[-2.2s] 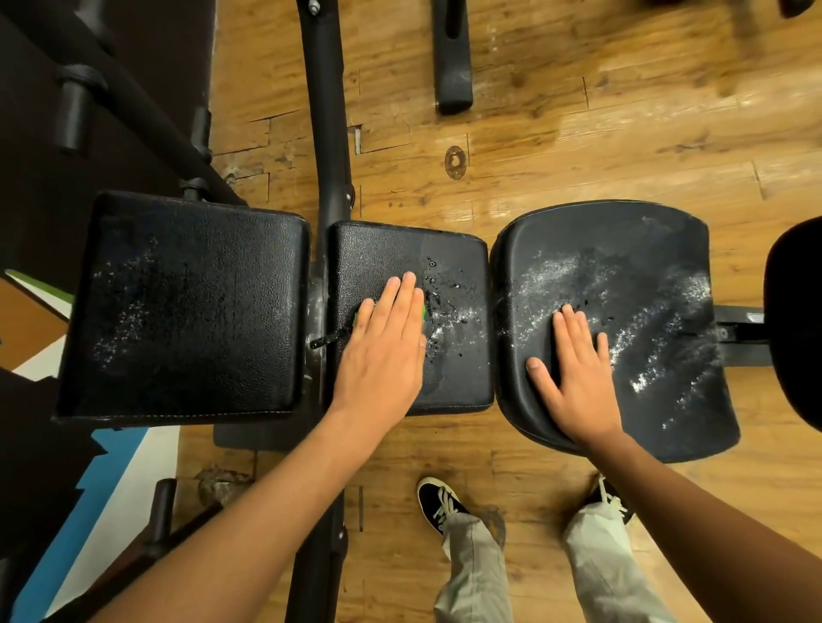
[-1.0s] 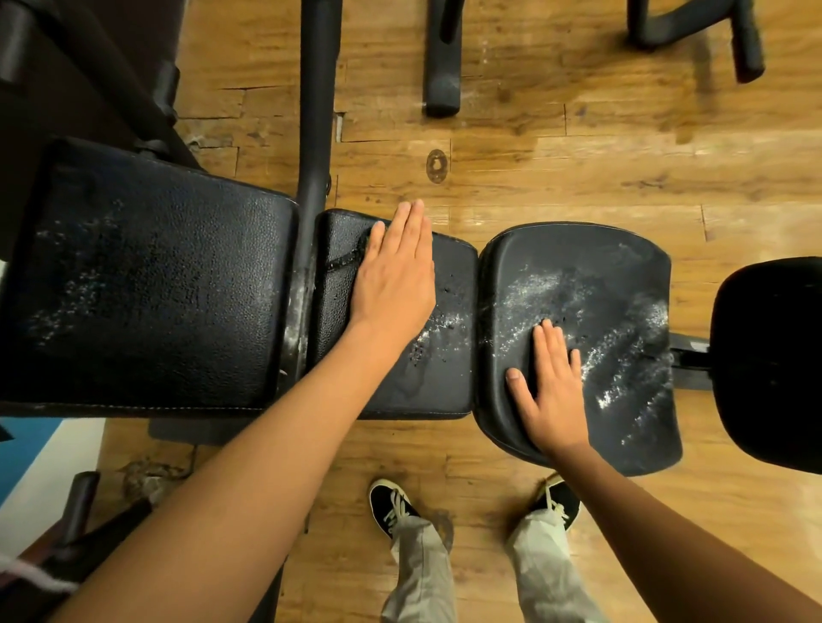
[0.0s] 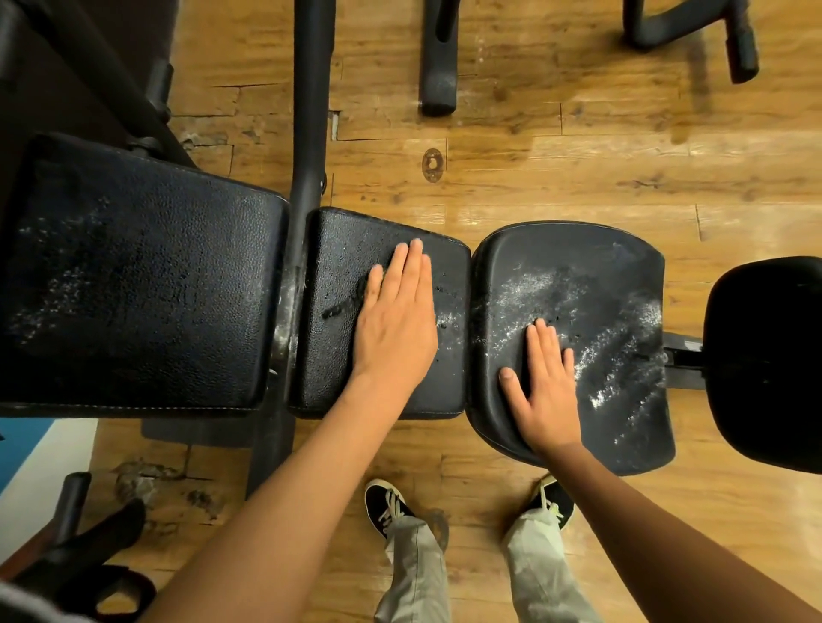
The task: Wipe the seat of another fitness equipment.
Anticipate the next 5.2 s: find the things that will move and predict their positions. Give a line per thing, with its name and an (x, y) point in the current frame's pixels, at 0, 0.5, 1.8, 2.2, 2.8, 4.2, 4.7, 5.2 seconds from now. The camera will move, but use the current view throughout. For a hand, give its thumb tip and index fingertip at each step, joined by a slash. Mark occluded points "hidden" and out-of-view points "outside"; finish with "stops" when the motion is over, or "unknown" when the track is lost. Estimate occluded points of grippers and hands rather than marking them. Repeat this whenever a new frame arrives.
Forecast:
green cleaning cloth with black loop: (402, 286) (404, 311) (420, 296) (406, 351) (426, 311) (449, 267) (439, 354) (445, 268)
left hand: (421, 306)/(416, 254) (424, 323)/(414, 274) (437, 316)/(432, 267) (426, 370)/(421, 319) (440, 323)/(435, 274) (465, 283)/(463, 234) (453, 373)/(444, 323) (462, 286)/(459, 239)

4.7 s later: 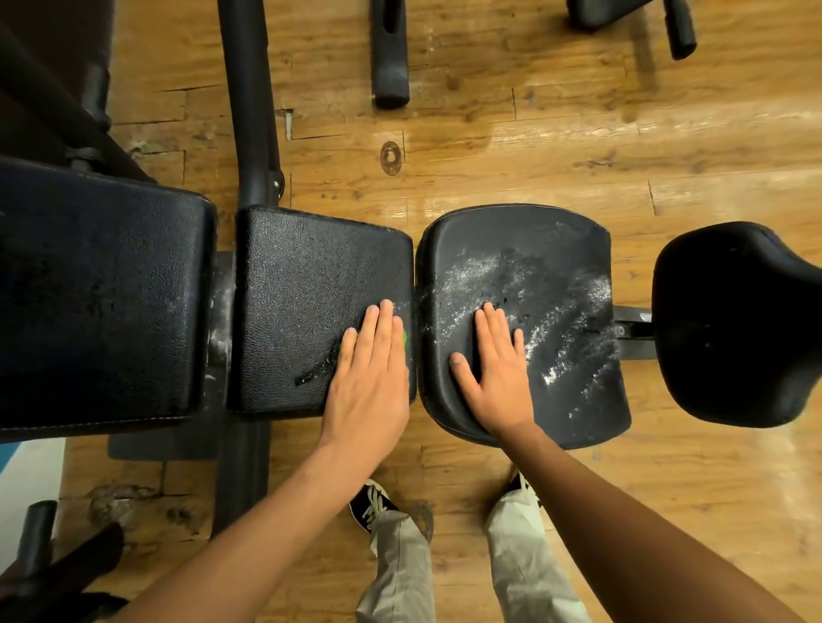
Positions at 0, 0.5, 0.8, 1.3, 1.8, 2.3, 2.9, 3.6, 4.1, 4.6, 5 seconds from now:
green cleaning cloth with black loop: (384, 344) (384, 258) (388, 351) (404, 257) (395, 285) (451, 259) outside hidden hidden hidden hidden
left hand: (398, 362)/(387, 313) (403, 275)/(396, 228) (404, 362)/(395, 311) (417, 273)/(409, 223) (401, 287)/(397, 265) (452, 242)/(479, 224) outside unknown
right hand: (459, 351)/(482, 310) (460, 350)/(482, 309) (459, 351)/(482, 310) (459, 350)/(481, 309) (476, 346)/(484, 308) (590, 339)/(596, 272) outside unknown

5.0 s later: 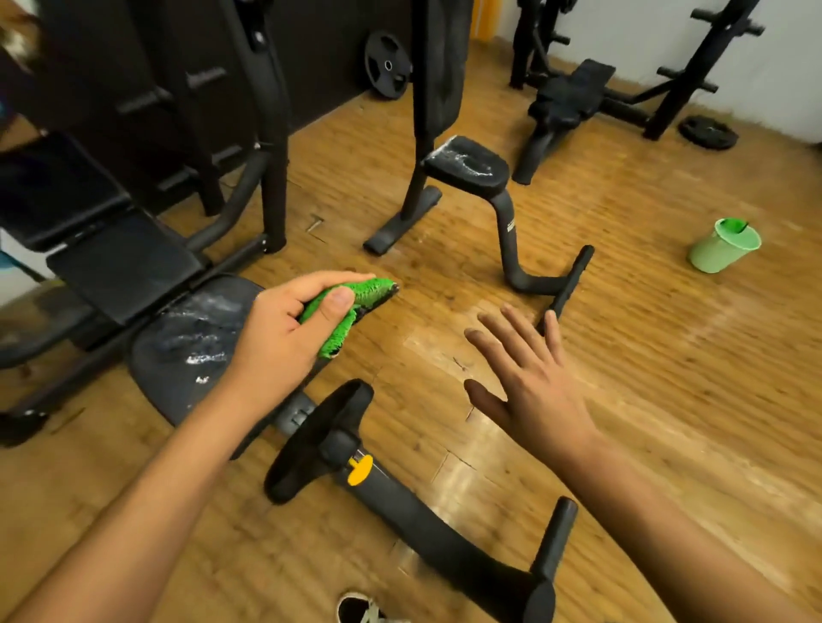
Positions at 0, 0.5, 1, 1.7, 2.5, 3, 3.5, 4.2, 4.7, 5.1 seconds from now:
green cleaning cloth with black loop: (352, 303) (161, 291) (104, 333) (158, 363) (168, 375) (143, 361) (142, 363) (140, 376) (148, 380) (152, 386)
left hand: (352, 286)/(373, 275) (158, 278)/(179, 263) (96, 324)/(109, 306) (149, 359)/(148, 349) (173, 374)/(158, 366) (150, 361)/(129, 350) (149, 362)/(124, 354) (148, 375)/(122, 365) (155, 379)/(128, 370) (159, 386)/(133, 377)
right hand: (472, 379)/(478, 331) (321, 329)/(324, 286) (266, 346)/(262, 308) (254, 349)/(238, 329) stops

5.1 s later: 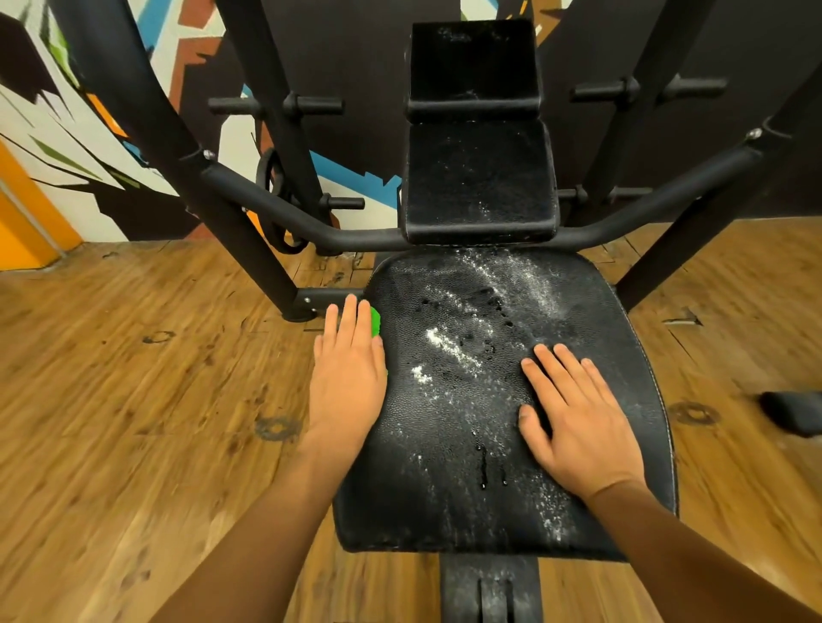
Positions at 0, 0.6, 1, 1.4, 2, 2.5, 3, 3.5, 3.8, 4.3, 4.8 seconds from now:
green cleaning cloth with black loop: (365, 329) (362, 346) (361, 363) (359, 373) (352, 411) (356, 417) (355, 468) (370, 314) (387, 271) (387, 277) (388, 293)
left hand: (372, 335)/(360, 299) (365, 350)/(352, 312) (367, 368)/(352, 327) (364, 377)/(348, 338) (357, 419)/(342, 376) (360, 431)/(346, 386) (362, 483)/(344, 432) (376, 326)/(363, 291) (394, 276)/(382, 248) (393, 284)/(383, 253) (396, 300)/(386, 267)

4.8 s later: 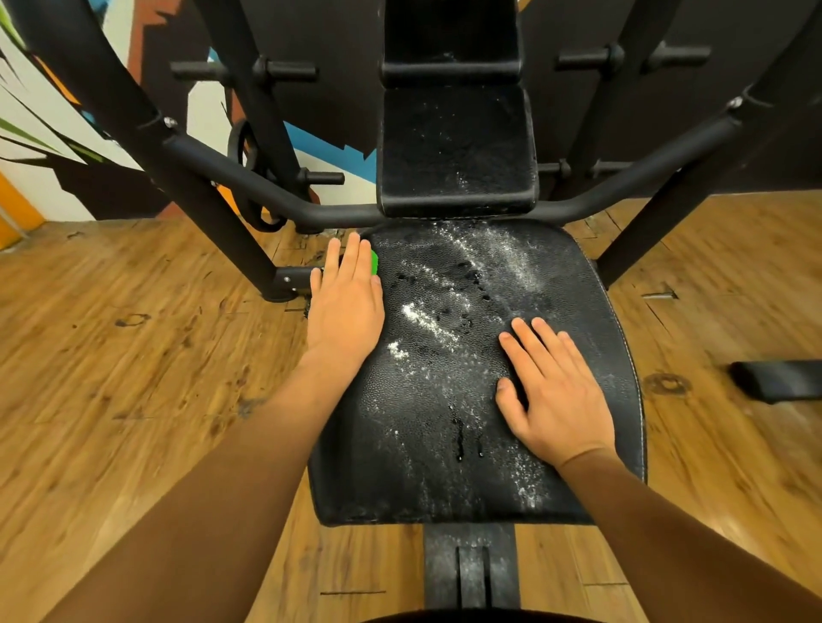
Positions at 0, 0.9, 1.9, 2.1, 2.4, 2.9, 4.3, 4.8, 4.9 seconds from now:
green cleaning cloth with black loop: (363, 268) (352, 304) (353, 328) (353, 324) (350, 343) (342, 384) (366, 290) (365, 276) (366, 273)
left hand: (371, 276)/(361, 241) (363, 315)/(356, 277) (362, 342)/(356, 304) (363, 336)/(356, 298) (362, 355)/(354, 316) (352, 399)/(345, 355) (375, 303)/(364, 265) (374, 282)/(363, 248) (375, 281)/(364, 247)

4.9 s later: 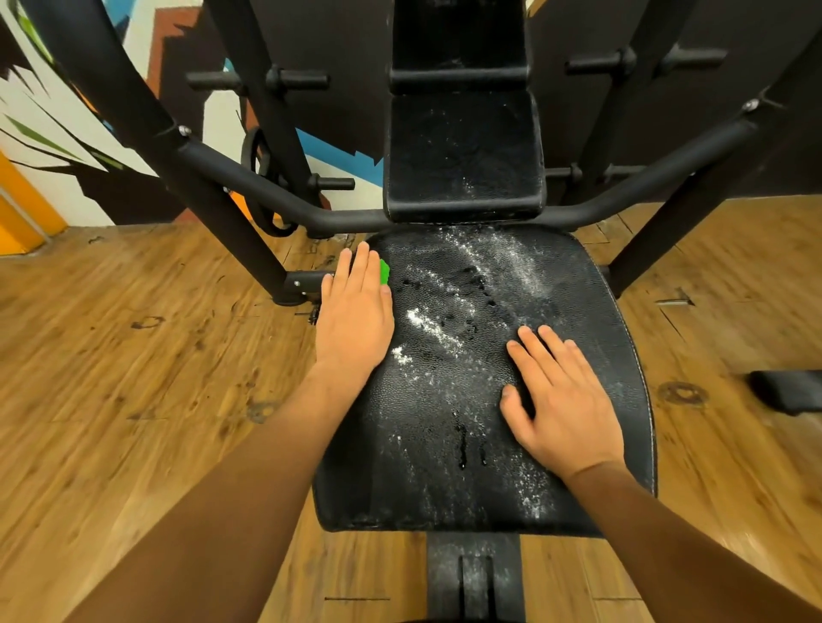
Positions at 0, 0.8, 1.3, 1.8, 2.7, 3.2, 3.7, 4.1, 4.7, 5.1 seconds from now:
green cleaning cloth with black loop: (371, 277) (374, 241) (366, 311) (375, 281) (371, 306) (368, 342) (370, 368) (369, 380) (369, 416) (365, 439)
left hand: (380, 286)/(370, 252) (385, 243)/(377, 214) (375, 316)/(375, 282) (384, 287)/(377, 252) (380, 315)/(373, 278) (380, 351)/(373, 313) (383, 377)/(377, 336) (381, 393)/(375, 351) (381, 435)/(370, 384) (375, 463)/(365, 410)

